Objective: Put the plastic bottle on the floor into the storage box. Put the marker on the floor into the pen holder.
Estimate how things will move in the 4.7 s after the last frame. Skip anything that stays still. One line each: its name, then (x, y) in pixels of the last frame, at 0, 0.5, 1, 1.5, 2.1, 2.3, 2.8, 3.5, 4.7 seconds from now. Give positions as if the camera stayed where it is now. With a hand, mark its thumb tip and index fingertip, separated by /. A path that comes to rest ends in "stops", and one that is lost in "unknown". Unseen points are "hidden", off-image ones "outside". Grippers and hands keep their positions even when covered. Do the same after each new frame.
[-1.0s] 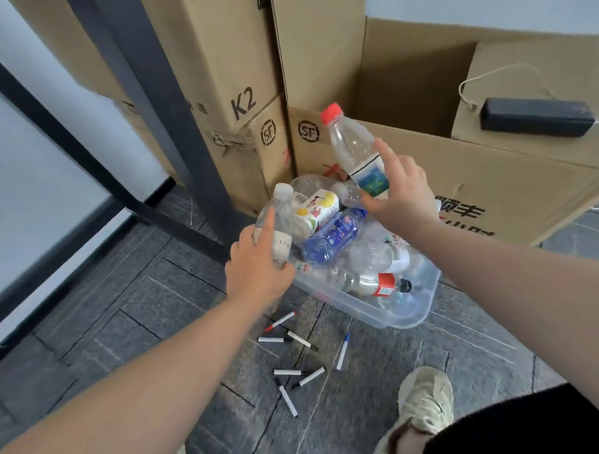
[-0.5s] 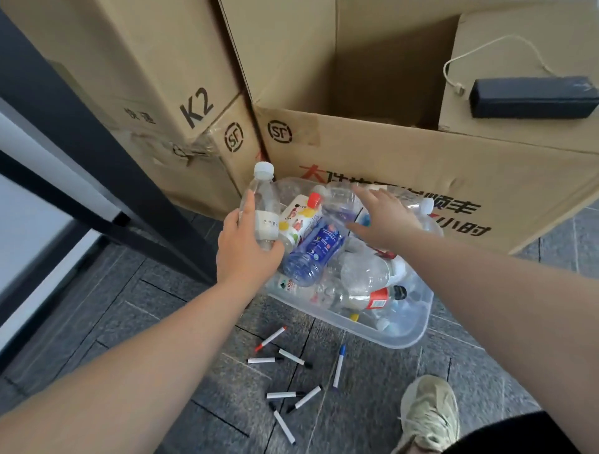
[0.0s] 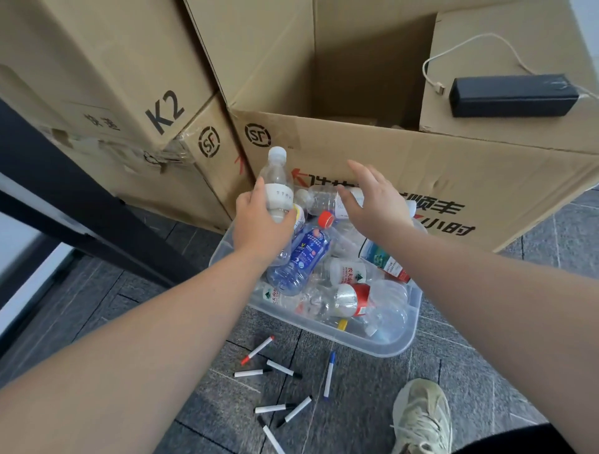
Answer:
clear bottle with white cap and white label: (277, 195) (292, 206) (286, 217) (301, 222) stops
white marker with red cap: (258, 349) (258, 349) (258, 349) (258, 349) (258, 349) (258, 349) (266, 344) (267, 339) (232, 376)
white marker with blue cap: (329, 374) (329, 374) (329, 374) (329, 374) (329, 374) (354, 400) (391, 406) (391, 403) (277, 360)
left hand: (295, 206)/(256, 170) (318, 212)/(285, 182) (269, 249)/(246, 213) (228, 381)/(213, 350) (256, 354)/(250, 342) (263, 349)/(257, 335) (264, 359)/(261, 336) (267, 350)/(263, 336) (237, 384)/(232, 370)
right hand: (342, 183)/(350, 155) (339, 180)/(348, 150) (290, 204)/(293, 167) (261, 372)/(242, 350) (328, 381)/(308, 368) (330, 375)/(309, 366) (385, 396)/(346, 385) (379, 382)/(360, 375) (277, 368)/(276, 357)

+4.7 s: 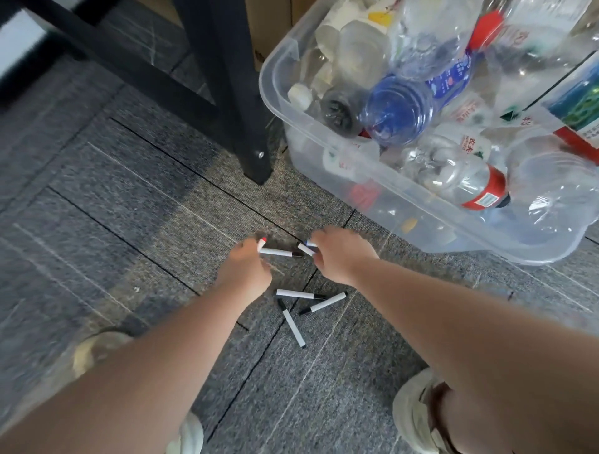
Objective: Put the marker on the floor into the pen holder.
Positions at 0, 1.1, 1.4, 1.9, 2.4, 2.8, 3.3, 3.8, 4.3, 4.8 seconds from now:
white marker with red cap: (260, 245) (269, 238) (267, 276) (278, 305) (244, 266) (238, 204) hidden hidden hidden hidden
white marker with blue cap: (312, 244) (311, 309) (309, 300) (306, 271) (292, 284) (310, 214) hidden hidden hidden hidden
white marker with black cap: (280, 253) (264, 235) (262, 273) (252, 267) (242, 261) (228, 195) hidden hidden hidden hidden
white marker with black cap: (307, 250) hidden hidden (300, 265) (300, 239) (300, 212) hidden hidden hidden hidden
white marker with black cap: (299, 295) (299, 295) (299, 295) (299, 295) (291, 287) (302, 218) hidden hidden hidden hidden
white marker with black cap: (325, 303) (314, 314) hidden hidden hidden hidden hidden hidden hidden hidden
left hand: (261, 257)/(256, 241) (270, 244)/(263, 238) (273, 280)/(265, 278) (285, 319)/(273, 315) (250, 264)/(240, 270) (249, 200)/(231, 215) unknown
right hand: (315, 251)/(313, 239) (326, 309)/(319, 305) (312, 308)/(313, 298) (302, 272)/(312, 271) (306, 293)/(304, 289) (321, 225)/(317, 229) unknown

